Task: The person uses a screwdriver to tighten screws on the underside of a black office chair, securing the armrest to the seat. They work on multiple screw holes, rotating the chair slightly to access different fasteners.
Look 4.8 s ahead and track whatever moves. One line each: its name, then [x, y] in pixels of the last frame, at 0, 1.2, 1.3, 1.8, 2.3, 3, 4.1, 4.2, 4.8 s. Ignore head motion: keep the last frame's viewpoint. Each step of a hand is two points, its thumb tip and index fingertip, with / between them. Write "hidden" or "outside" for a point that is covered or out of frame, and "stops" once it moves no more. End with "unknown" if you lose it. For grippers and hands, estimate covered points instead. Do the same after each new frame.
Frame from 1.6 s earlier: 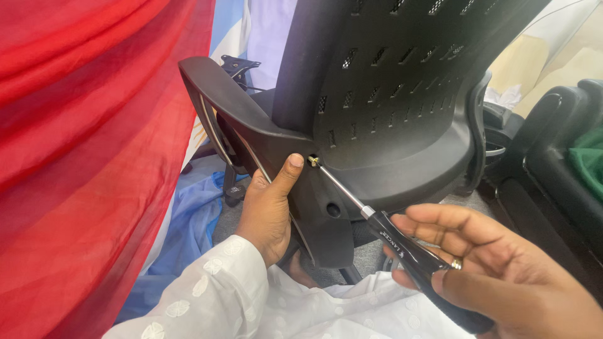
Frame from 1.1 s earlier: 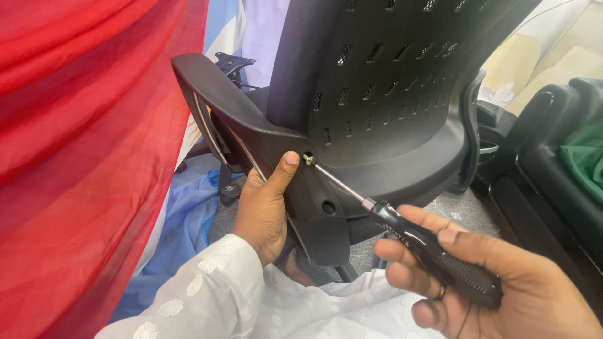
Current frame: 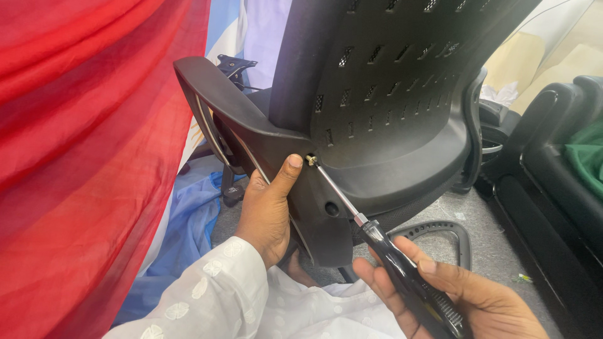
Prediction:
black-handled screwdriver: [389, 256] [404, 242] [411, 242] [398, 247] [394, 248] [388, 252] [384, 255] stops
small brass screw: [311, 160] [308, 159] [308, 159] [311, 159] hidden hidden hidden hidden [315, 172]
left hand: [293, 157]/[292, 154] [298, 168]/[240, 156] [302, 173]/[266, 143] [316, 167]/[311, 158] [315, 172]/[319, 155] [319, 168]/[315, 158] [313, 172]/[318, 156] [315, 169]/[314, 157] [329, 177]/[316, 168]
right hand: [428, 261]/[405, 254] [430, 264]/[418, 243] [438, 264]/[425, 247] [417, 258]/[408, 243] [411, 257]/[404, 246] [403, 265]/[398, 252] [400, 267]/[394, 254] stops

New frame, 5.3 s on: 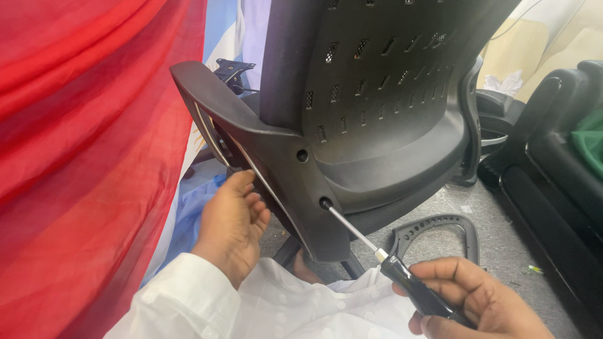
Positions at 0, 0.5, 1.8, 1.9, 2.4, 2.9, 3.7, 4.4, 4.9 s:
black-handled screwdriver: [400, 276] [392, 270] [408, 248] [412, 247] [402, 240] [394, 241] [395, 242] [391, 261] [393, 255]
black office chair: [351, 122] [353, 121] [365, 99] [371, 97] [376, 103] [371, 115] [374, 123] [367, 120] [367, 118]
left hand: [248, 170]/[254, 182] [290, 168]/[298, 161] [311, 146]/[313, 138] [316, 143]/[319, 139] [318, 140]/[323, 139] [308, 149]/[315, 148] [325, 165]/[322, 165] [321, 163]/[318, 158] [321, 163]/[308, 156]
right hand: [424, 323]/[418, 278] [420, 296]/[399, 270] [421, 299]/[421, 254] [423, 290]/[424, 251] [415, 272]/[412, 241] [407, 276]/[394, 248] [406, 265]/[397, 251] [408, 275]/[392, 244] [408, 252]/[389, 253]

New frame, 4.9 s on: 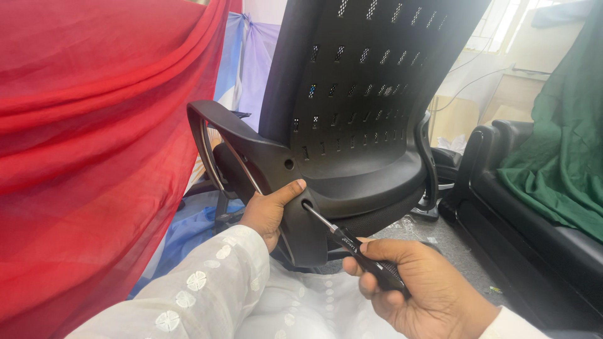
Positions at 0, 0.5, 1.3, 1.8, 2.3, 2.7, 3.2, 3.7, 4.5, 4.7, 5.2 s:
left hand: [300, 183]/[291, 181] [302, 181]/[303, 192] [300, 180]/[300, 194] [299, 180]/[302, 195] [298, 181]/[301, 197] [298, 181]/[300, 196] [301, 180]/[303, 198] [297, 179]/[292, 193] stops
right hand: [364, 243]/[352, 248] [373, 272]/[366, 239] [371, 265]/[364, 252] [358, 270]/[351, 234] [382, 243]/[363, 249] [371, 265]/[346, 226] [374, 264]/[369, 242] [375, 250]/[355, 268] [368, 259]/[366, 240] [401, 241]/[381, 246] [368, 249]/[359, 232]

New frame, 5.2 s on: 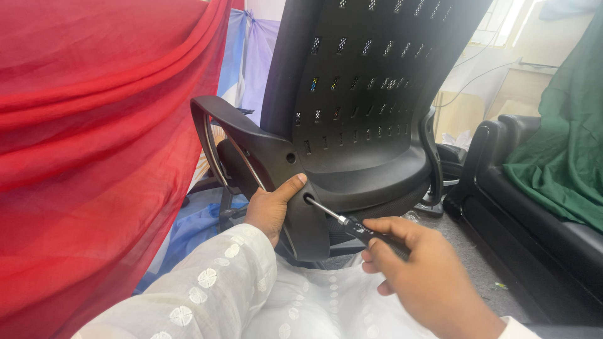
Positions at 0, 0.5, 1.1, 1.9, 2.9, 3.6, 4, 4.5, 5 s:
right hand: [370, 244]/[361, 228] [370, 259]/[367, 231] [390, 229]/[364, 240] [374, 271]/[365, 236] [378, 244]/[368, 240] [377, 257]/[372, 222] [402, 233]/[375, 238] [373, 272]/[372, 247] [382, 270]/[378, 238]

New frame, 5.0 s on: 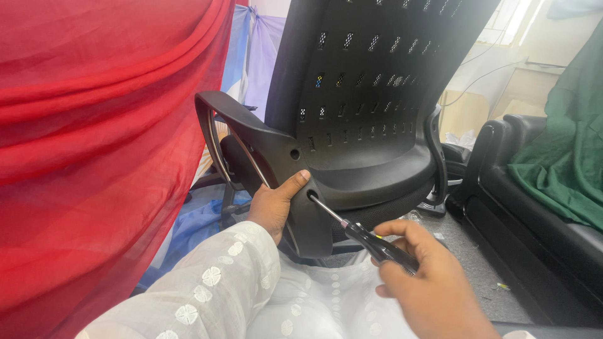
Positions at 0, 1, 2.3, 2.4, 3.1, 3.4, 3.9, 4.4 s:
right hand: [384, 269]/[380, 237] [381, 276]/[379, 245] [378, 274]/[377, 247] [379, 268]/[374, 230] [408, 239]/[382, 251] [390, 244]/[377, 251] [379, 277]/[374, 241] [385, 254]/[374, 251]

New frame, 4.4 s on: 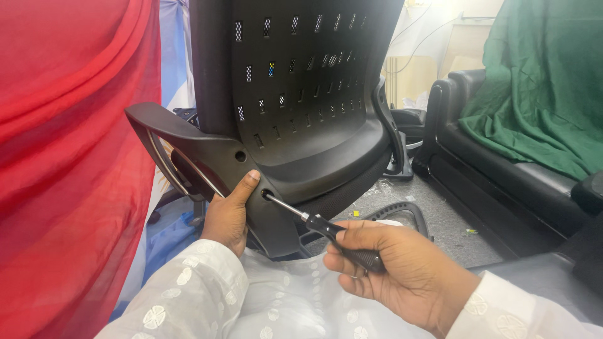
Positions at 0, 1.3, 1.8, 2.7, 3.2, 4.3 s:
right hand: [342, 236]/[333, 235] [339, 237]/[326, 231] [335, 256]/[321, 230] [340, 246]/[318, 222] [335, 251]/[327, 221] [339, 257]/[321, 225]

